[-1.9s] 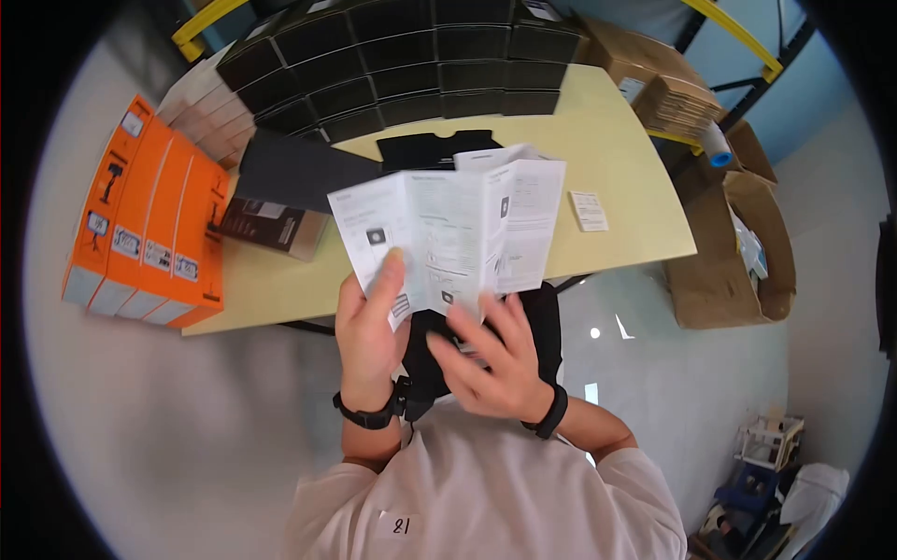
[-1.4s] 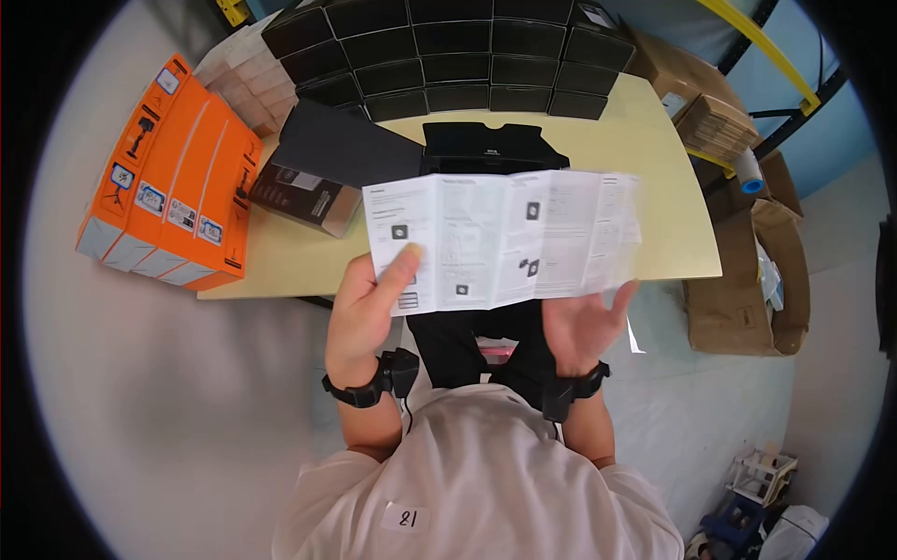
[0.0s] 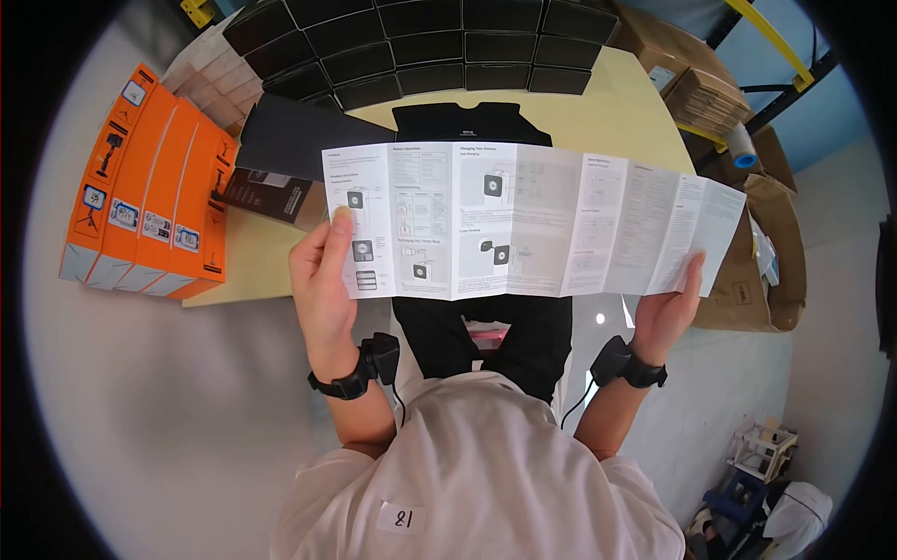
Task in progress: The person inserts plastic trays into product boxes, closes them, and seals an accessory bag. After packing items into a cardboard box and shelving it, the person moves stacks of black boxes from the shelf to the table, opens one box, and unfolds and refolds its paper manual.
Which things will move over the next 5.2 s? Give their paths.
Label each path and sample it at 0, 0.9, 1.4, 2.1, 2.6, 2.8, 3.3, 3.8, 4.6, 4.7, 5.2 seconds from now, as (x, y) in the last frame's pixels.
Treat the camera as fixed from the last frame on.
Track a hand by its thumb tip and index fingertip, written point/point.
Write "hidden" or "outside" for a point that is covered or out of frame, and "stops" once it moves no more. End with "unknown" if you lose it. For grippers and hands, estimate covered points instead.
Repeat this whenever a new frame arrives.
white fold-out paper manual: (530, 221) (524, 219) (529, 223) (526, 228) (533, 227) (502, 226) (530, 250) (653, 283) (596, 242) (594, 243) (591, 248)
left hand: (337, 220)/(364, 214) (333, 218)/(365, 221) (335, 224)/(363, 218) (333, 227)/(359, 220) (323, 226)/(348, 213) (325, 225)/(347, 212) (465, 302)/(485, 226) (484, 245)/(480, 188) (465, 266)/(482, 253) (469, 272)/(483, 256) (496, 290)/(475, 193)
right hand: (703, 259)/(689, 231) (694, 256)/(681, 230) (692, 257)/(681, 230) (688, 256)/(676, 231) (688, 258)/(680, 230) (680, 253)/(669, 224) (510, 296)/(552, 242) (738, 293)/(718, 248) (707, 269)/(689, 236) (707, 269)/(689, 235) (695, 264)/(676, 229)

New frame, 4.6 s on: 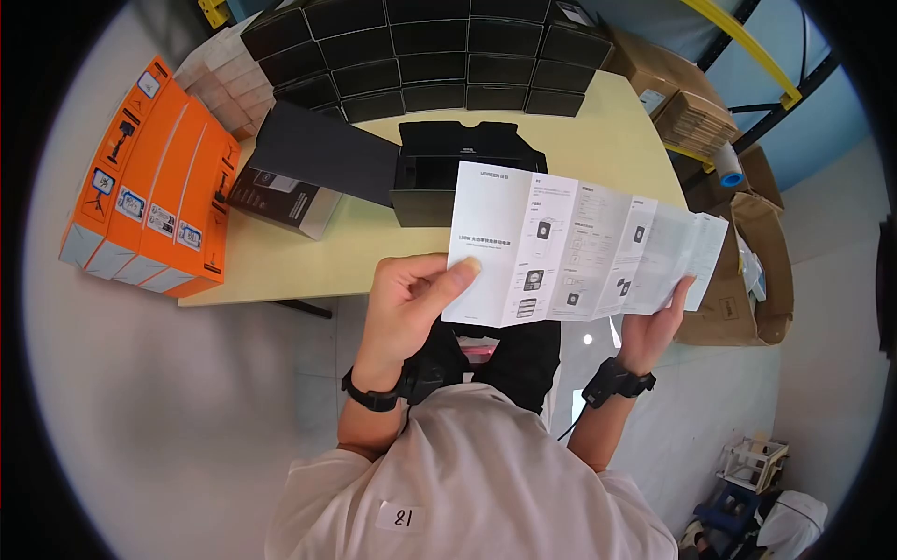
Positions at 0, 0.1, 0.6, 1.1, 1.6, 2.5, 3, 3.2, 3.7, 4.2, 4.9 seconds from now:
white fold-out paper manual: (586, 252) (584, 253) (582, 257) (573, 275) (555, 285) (581, 274) (549, 277) (544, 272) (501, 266) (515, 257) (588, 235)
open black product box: (446, 175) (446, 175) (446, 175) (446, 175) (446, 175) (446, 175) (446, 175) (446, 175) (446, 175) (446, 175) (467, 195)
left hand: (468, 268)/(482, 258) (471, 274)/(484, 261) (495, 292)/(476, 204) (526, 282)/(500, 216) (538, 299)/(453, 215) (513, 273)/(504, 214) (503, 268)/(487, 216) (516, 279)/(488, 215) (482, 262)/(479, 219) (504, 301)/(489, 214) (450, 244)/(467, 226)
right hand: (691, 278)/(674, 248) (690, 278)/(673, 248) (679, 274)/(661, 242) (654, 274)/(628, 242) (643, 275)/(615, 244) (629, 285)/(605, 254) (583, 301)/(571, 264) (577, 313)/(567, 270) (517, 313)/(521, 277) (501, 344)/(505, 281) (617, 247)/(618, 228)

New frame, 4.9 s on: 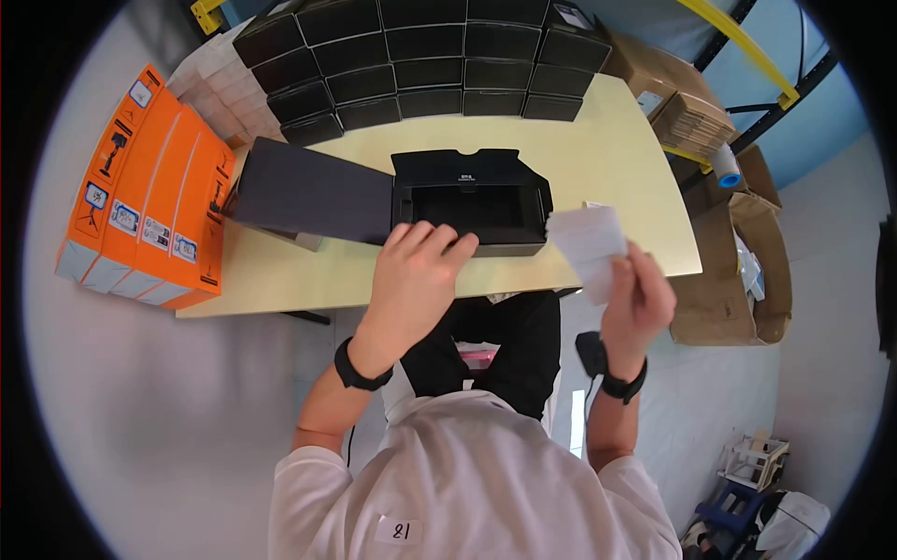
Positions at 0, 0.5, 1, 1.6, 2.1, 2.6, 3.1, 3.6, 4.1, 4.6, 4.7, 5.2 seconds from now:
white fold-out paper manual: (590, 249) (459, 256) (459, 259) (468, 255) (455, 258) (438, 254) (463, 252) stops
open black product box: (465, 207) (441, 233) (444, 243) (450, 241) (451, 241) (456, 236) (474, 241) (470, 232) stops
small white printed card: (594, 204) (594, 204) (594, 204) (594, 204) (594, 204) (594, 204) (600, 222) (602, 219) (546, 266) (535, 272) (536, 270) (515, 253)
left hand: (449, 256)/(466, 238) (465, 302)/(462, 284) (463, 308)/(466, 293) (465, 305)/(473, 290) (467, 304)/(475, 289) (468, 303)/(474, 293) (471, 301)/(479, 286) (479, 286)/(484, 267) (527, 295)/(519, 266) (504, 292)/(503, 285) (502, 288)/(501, 281) (487, 274)/(486, 267)
right hand: (618, 258)/(620, 240) (478, 245)/(473, 236) (510, 255)/(507, 244) (540, 260)/(542, 255) (525, 264)/(503, 261) (462, 265)/(451, 271) (599, 198)/(618, 199) (600, 215)/(606, 214) (562, 262)/(531, 266) (564, 252)/(543, 251) (566, 251)/(543, 249) (532, 276)/(521, 268)

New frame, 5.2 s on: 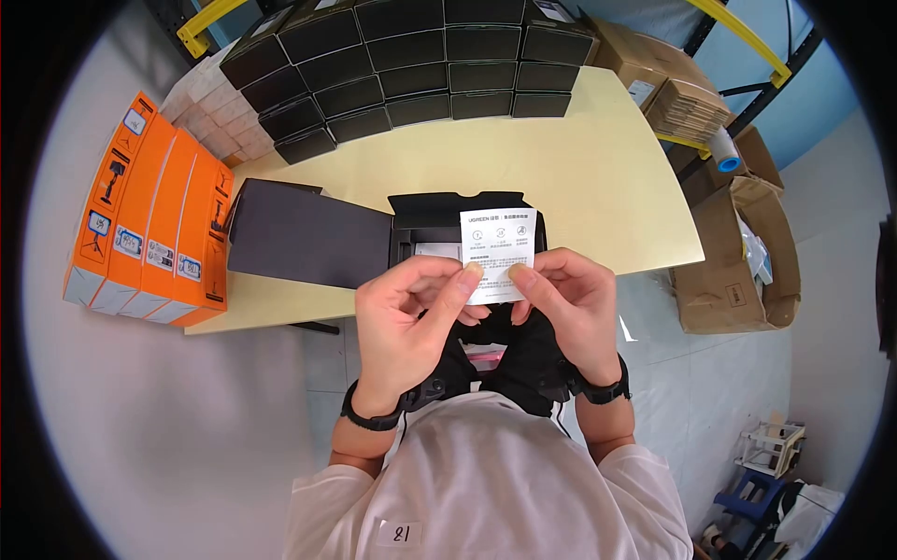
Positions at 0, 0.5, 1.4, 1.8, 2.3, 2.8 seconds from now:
small white printed card: (498, 255) (499, 257) (475, 262) (466, 286) (468, 280) (470, 279)
left hand: (472, 277)/(472, 270) (472, 277)/(473, 267) (466, 273)/(474, 251) (468, 284)/(466, 253) (449, 264)/(445, 235) (453, 270)/(444, 237)
right hand: (519, 276)/(509, 269) (521, 278)/(509, 270) (523, 298)/(512, 283) (529, 278)/(521, 269) (515, 287)/(504, 291) (515, 288)/(504, 289)

